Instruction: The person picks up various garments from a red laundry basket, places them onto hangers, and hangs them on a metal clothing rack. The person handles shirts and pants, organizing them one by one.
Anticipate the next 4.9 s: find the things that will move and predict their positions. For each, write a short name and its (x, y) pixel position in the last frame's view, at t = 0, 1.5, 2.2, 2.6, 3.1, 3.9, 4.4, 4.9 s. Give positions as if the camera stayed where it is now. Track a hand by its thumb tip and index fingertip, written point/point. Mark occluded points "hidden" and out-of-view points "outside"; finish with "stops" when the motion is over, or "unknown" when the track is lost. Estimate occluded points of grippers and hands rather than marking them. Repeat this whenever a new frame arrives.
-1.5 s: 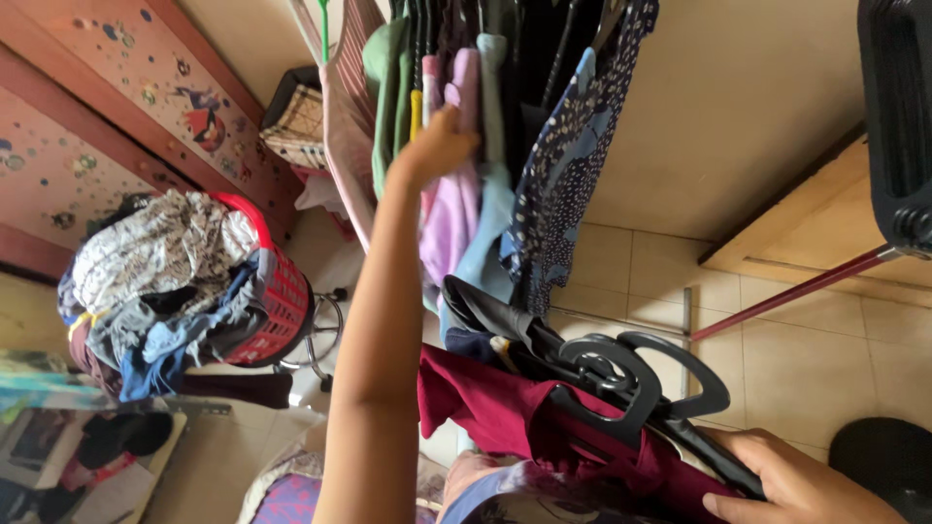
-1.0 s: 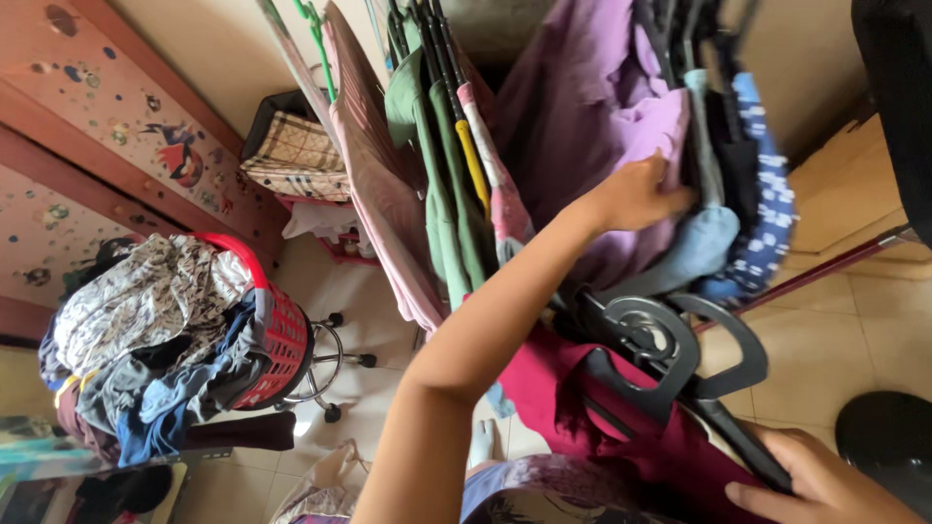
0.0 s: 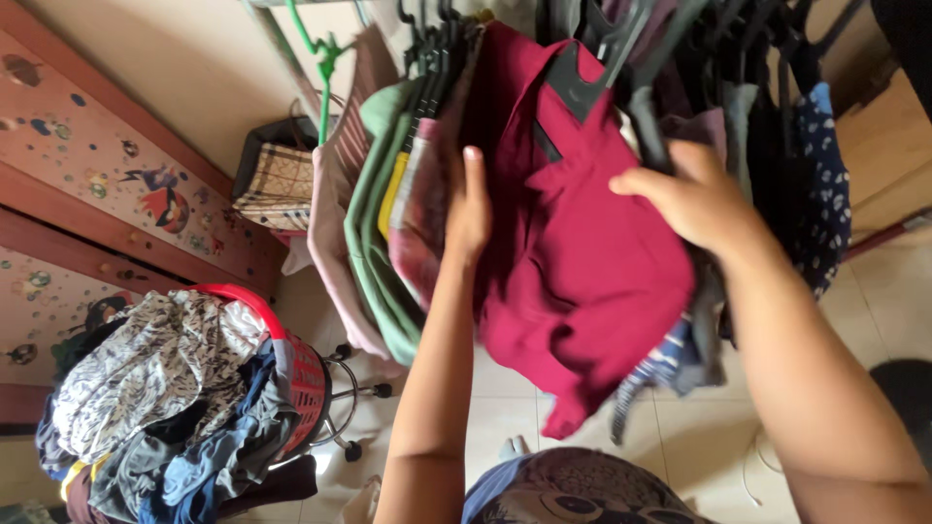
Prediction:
bunch of maroon and dark garments on hangers: (590, 240) (503, 196) stops
lilac shirt: (696, 128) (652, 195) (605, 189) (627, 174) (643, 158) (561, 375) stops
white palm-print garment: hidden hidden (684, 210) (648, 249) hidden hidden hidden hidden
light blue garment: (740, 131) (740, 131) (736, 293) (711, 279) (643, 278) (573, 395) stops
navy dotted garment: (823, 189) (823, 189) (823, 189) (823, 189) (721, 220) (669, 188) stops
left hand: (475, 151)/(455, 131) (645, 179)/(642, 150) (562, 187)/(584, 128) (608, 194)/(600, 129) (640, 197)/(614, 140) (469, 320)/(462, 317) (287, 460)/(264, 470) (301, 447)/(295, 446)
right hand: (623, 185)/(620, 184) (716, 160)/(710, 113) (762, 168)/(768, 158) (723, 191)/(729, 175) (710, 179)/(719, 170) (568, 274)/(577, 262) (320, 408)/(305, 395) (243, 401)/(194, 368)

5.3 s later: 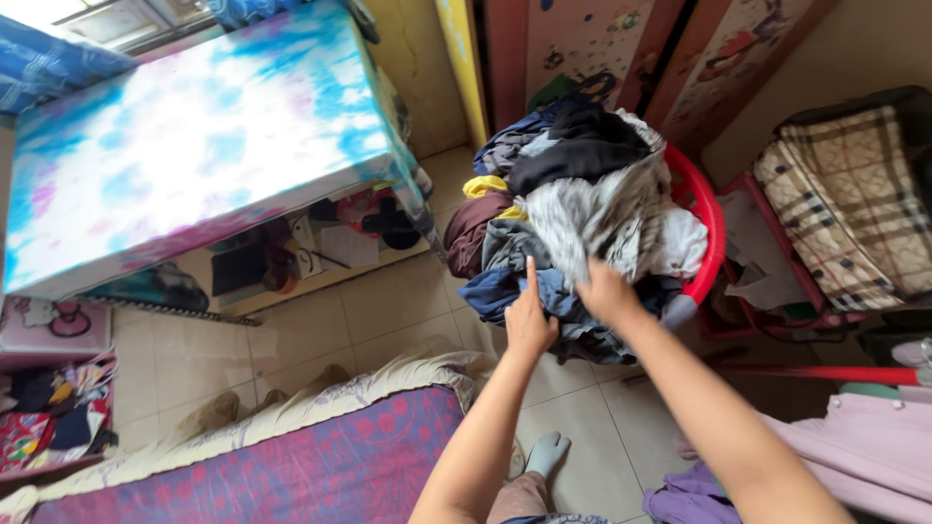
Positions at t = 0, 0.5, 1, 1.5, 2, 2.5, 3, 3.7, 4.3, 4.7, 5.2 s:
black-and-white patterned garment: (597, 218) (651, 324) (844, 447) outside outside hidden outside hidden hidden outside outside
left hand: (552, 312)/(526, 263) (566, 215)/(542, 213) (756, 332)/(769, 313) outside outside outside outside outside outside outside outside
right hand: (579, 281)/(584, 265) (699, 434)/(715, 412) (930, 495)/outside outside outside outside outside unknown

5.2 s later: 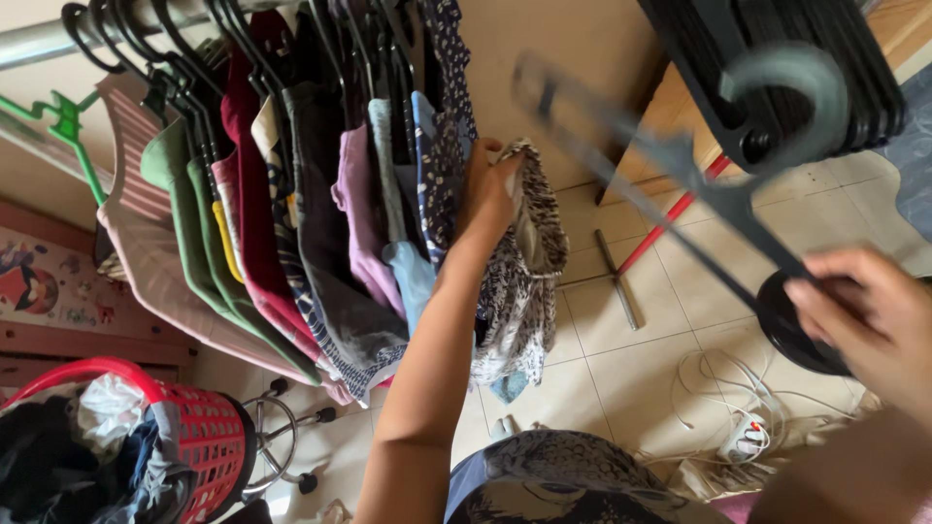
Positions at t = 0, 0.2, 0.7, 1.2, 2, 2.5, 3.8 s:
black-and-white patterned garment: (521, 262) (521, 259) (551, 287) (489, 379) (487, 359) (530, 362) (518, 209)
black plastic hanger: (699, 182) (716, 255) (665, 270) (605, 245) (475, 312) (532, 301) (508, 41)
left hand: (510, 183)/(523, 157) (497, 186)/(511, 160) (581, 287)/(586, 240) (534, 293)/(515, 269) (439, 335)/(437, 318) (494, 327)/(481, 312) (472, 335)/(461, 306)
right hand: (797, 288)/(803, 269) (855, 346)/(851, 326) (761, 301)/(746, 288) (539, 382)/(530, 328) (631, 300)/(633, 289) (639, 325)/(646, 310) (551, 116)/(552, 96)

